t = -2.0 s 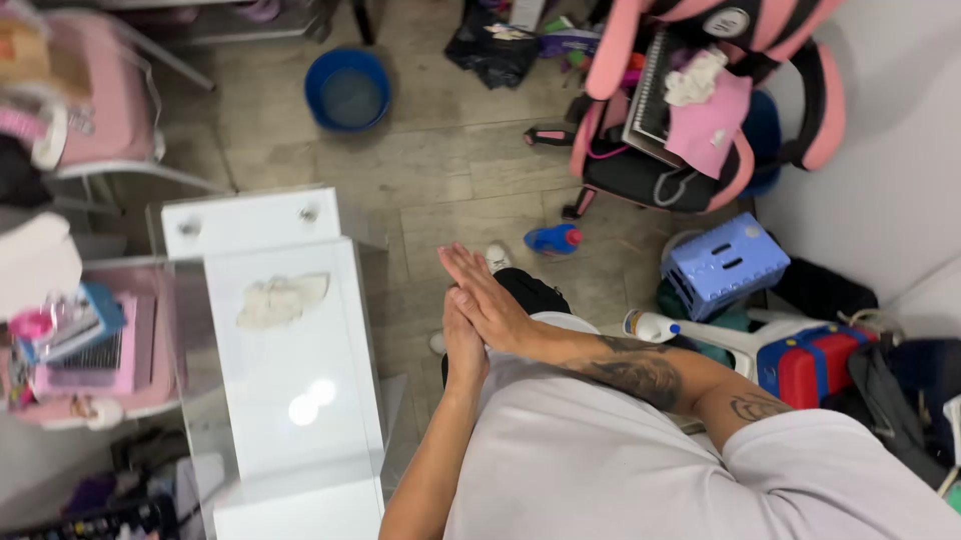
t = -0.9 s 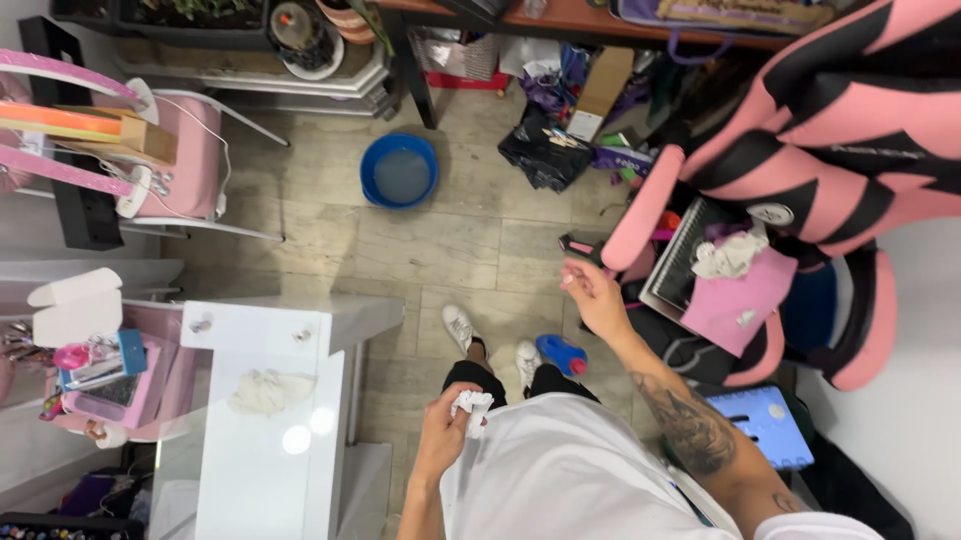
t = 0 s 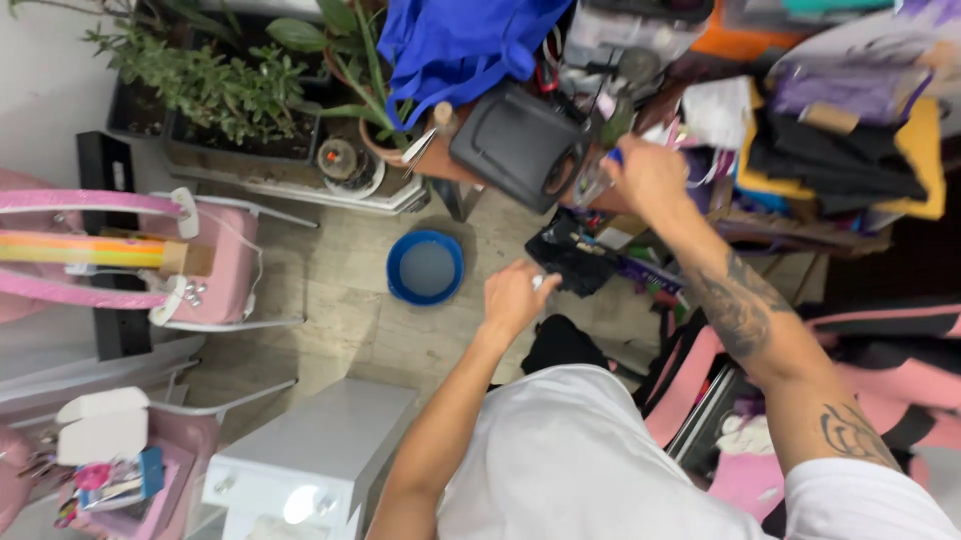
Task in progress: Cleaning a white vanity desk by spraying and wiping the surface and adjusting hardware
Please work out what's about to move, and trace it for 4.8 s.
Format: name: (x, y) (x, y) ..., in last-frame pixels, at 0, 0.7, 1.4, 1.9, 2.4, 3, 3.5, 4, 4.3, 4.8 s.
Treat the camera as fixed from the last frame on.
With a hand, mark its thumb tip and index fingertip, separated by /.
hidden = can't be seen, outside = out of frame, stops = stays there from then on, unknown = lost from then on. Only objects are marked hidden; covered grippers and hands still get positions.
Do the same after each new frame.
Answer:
crumpled white paper towel: (538, 280) hidden hidden hidden (587, 181) (524, 201) (406, 224) (396, 270) (387, 258) (463, 210)
clear plastic bottle: (595, 180) (605, 171) (599, 180) (603, 171) (595, 161) (537, 176) (499, 222) (462, 212) (445, 259) (552, 237)
small blue bottle cap: (613, 158) hidden hidden hidden (632, 149) (603, 171) stops
left hand: (557, 279)/(538, 283) (615, 189)/(595, 189) (609, 193)/(590, 191) (617, 182)/(597, 180) (608, 172)/(588, 163) (550, 182)/(528, 200) (401, 224)/(377, 201) (386, 276)/(385, 256) (390, 261)/(376, 245) (438, 203)/(453, 190)
right hand: (607, 165)/(625, 158) (615, 176)/(614, 167) (612, 180)/(602, 156) (619, 174)/(604, 146) (626, 159)/(630, 139) (556, 221)/(563, 155) (524, 257)/(493, 184) (469, 259)/(421, 221) (468, 289)/(421, 238) (544, 267)/(548, 212)

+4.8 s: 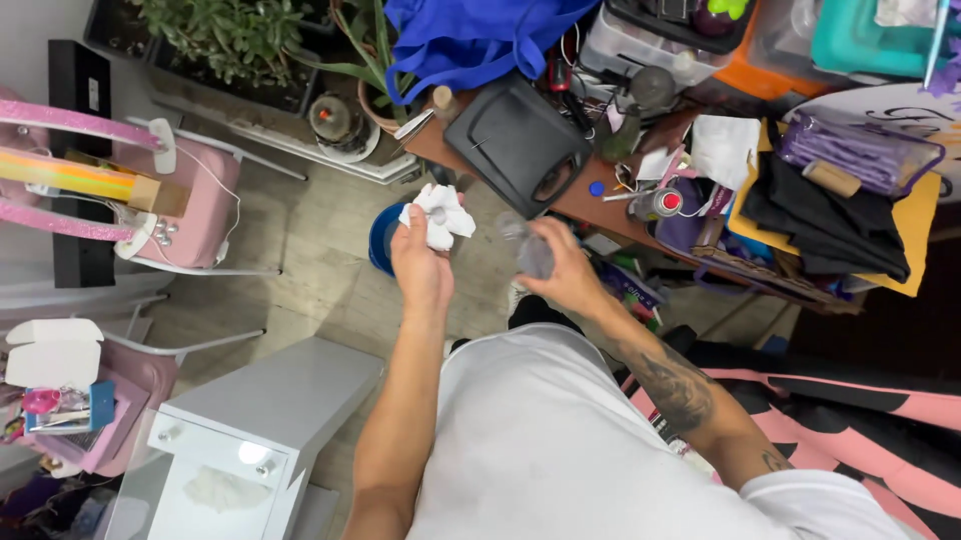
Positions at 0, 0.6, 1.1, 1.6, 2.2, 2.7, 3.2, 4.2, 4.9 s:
crumpled white paper towel: (440, 216) (462, 232) (584, 216) (577, 215) (577, 210) hidden hidden hidden (393, 372)
clear plastic bottle: (530, 252) (595, 192) (594, 199) (590, 193) (588, 188) (592, 186) (592, 191) (610, 187) hidden
small blue bottle cap: (596, 189) (596, 189) (596, 189) (608, 183) (623, 175) (618, 175) (612, 176) (623, 171) hidden
left hand: (415, 206)/(434, 192) (433, 204)/(456, 210) (611, 220)/(581, 197) (593, 212)/(576, 191) (589, 208)/(573, 191) (597, 207)/(578, 190) (603, 209)/(582, 196) (606, 195)/(602, 197) (380, 384)/(372, 365)
right hand: (516, 281)/(530, 226) (565, 216)/(600, 169) (589, 237)/(595, 204) (591, 194)/(600, 184) (615, 181)/(624, 181) (619, 181)/(609, 172) (607, 191)/(632, 181) (609, 178)/(645, 175) (381, 364)/(386, 365)

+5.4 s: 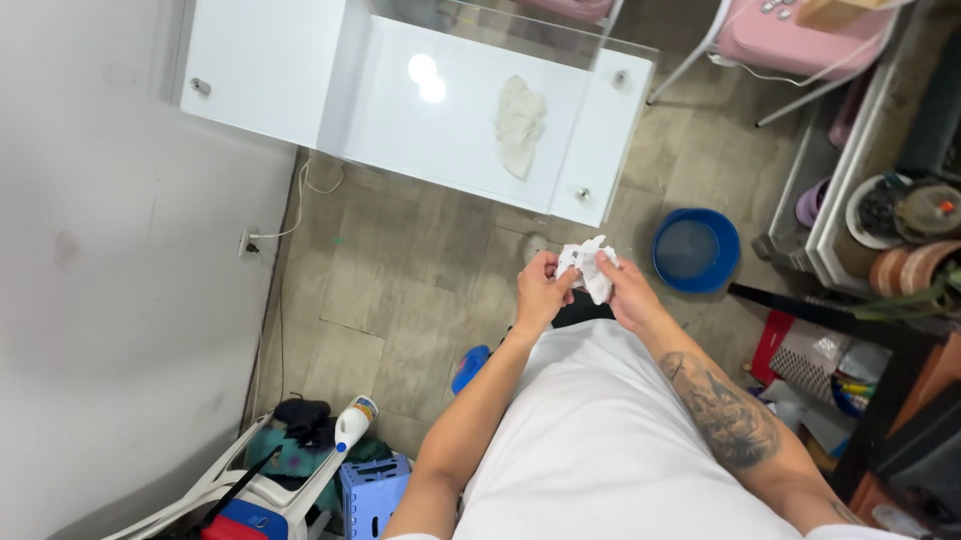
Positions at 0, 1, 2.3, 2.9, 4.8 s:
left hand: (576, 270)/(567, 267) (325, 56)/(318, 43) (320, 61)/(307, 39) (313, 64)/(305, 40) (282, 54)/(275, 34)
right hand: (592, 246)/(581, 255) (523, 127)/(548, 108) (363, 133)/(346, 103) (389, 105)/(378, 72) (530, 44)/(507, 75)

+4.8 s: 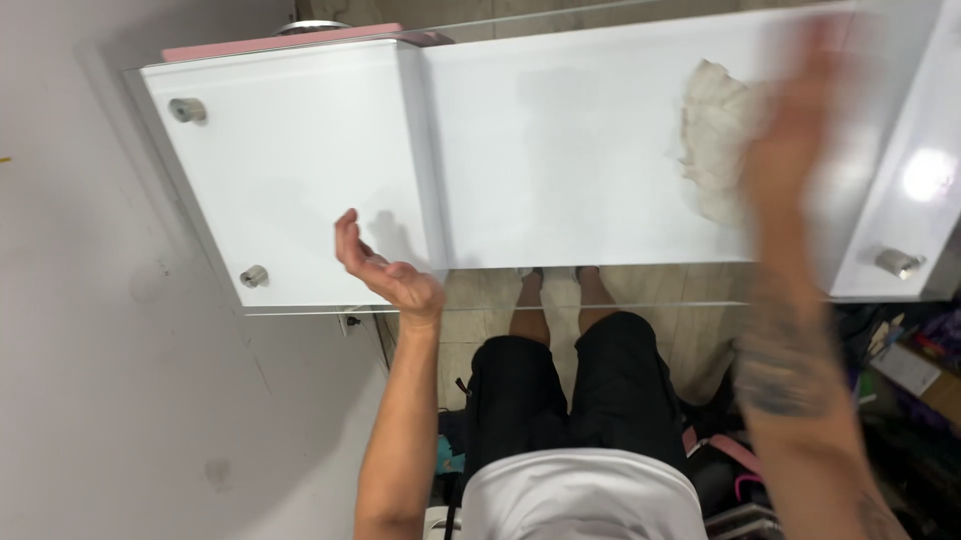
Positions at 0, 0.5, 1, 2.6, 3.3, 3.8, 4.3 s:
crumpled white paper towel: hidden hidden hidden (864, 306) (651, 228) (665, 225) (469, 230)
left hand: (384, 270)/(352, 228) (190, 293)/(158, 292) (205, 283)/(229, 260) (193, 279)/(224, 299) (209, 285)/(248, 297) (202, 283)/(229, 298) (205, 284)/(233, 291)
right hand: (834, 59)/(739, 103) (405, 169)/(327, 126) (496, 86)/(499, 49) (908, 292)/(923, 266) (673, 234)/(666, 226) (606, 221)/(597, 215) (532, 191)/(523, 185)

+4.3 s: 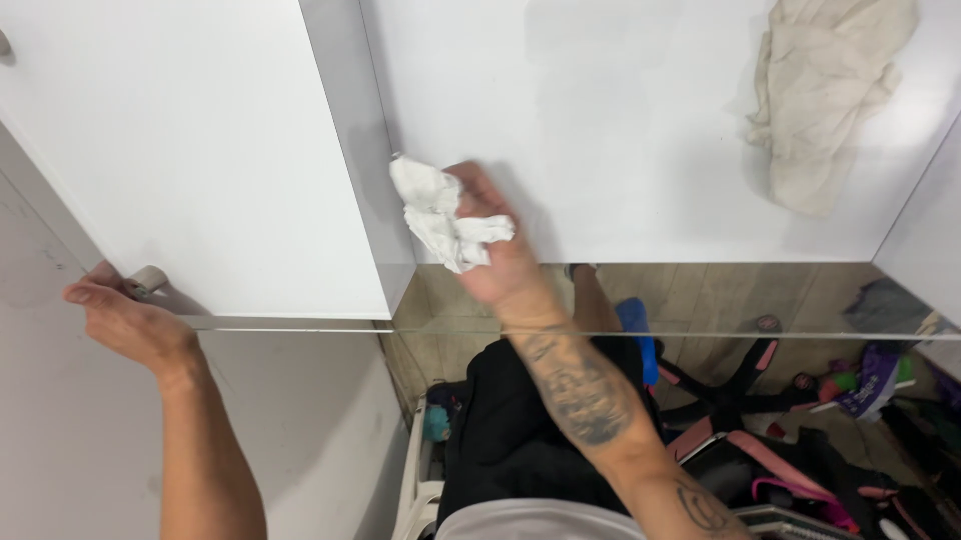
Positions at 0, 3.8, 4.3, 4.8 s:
crumpled white paper towel: (446, 218) (637, 226) (429, 297) (506, 310)
right hand: (534, 160)/(520, 152) (662, 250)/(678, 211) (491, 258)/(478, 251) (545, 311)/(521, 288)

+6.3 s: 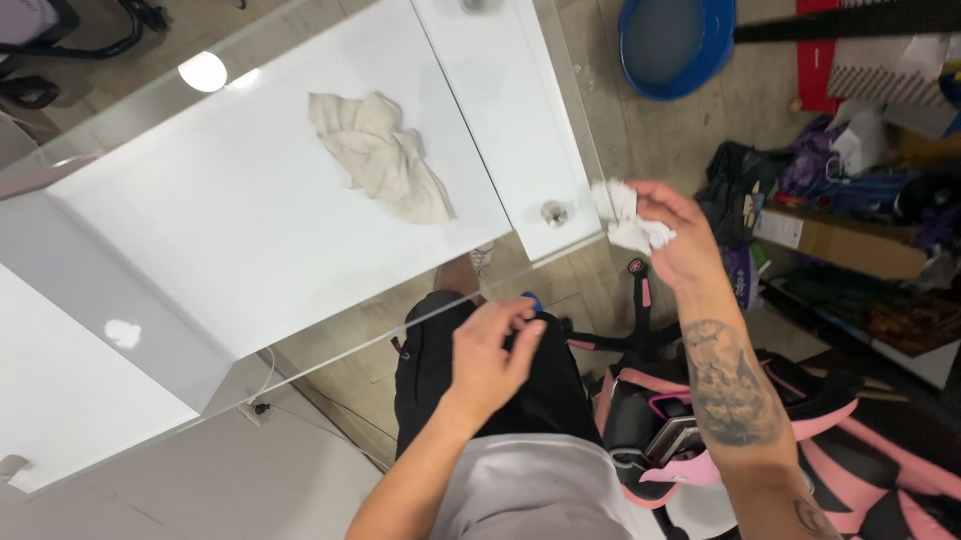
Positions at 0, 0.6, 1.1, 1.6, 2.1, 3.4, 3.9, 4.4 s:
crumpled white paper towel: (631, 219) (591, 55) (619, 70) outside outside outside stops
left hand: (542, 322)/(535, 303) (611, 198)/(587, 178) (630, 220)/(603, 242) (558, 244)/(552, 237) (551, 225)/(554, 204) (553, 222)/(548, 209) stops
right hand: (642, 206)/(633, 184) (578, 38)/(566, 27) (594, 47)/(578, 44) outside outside outside outside outside

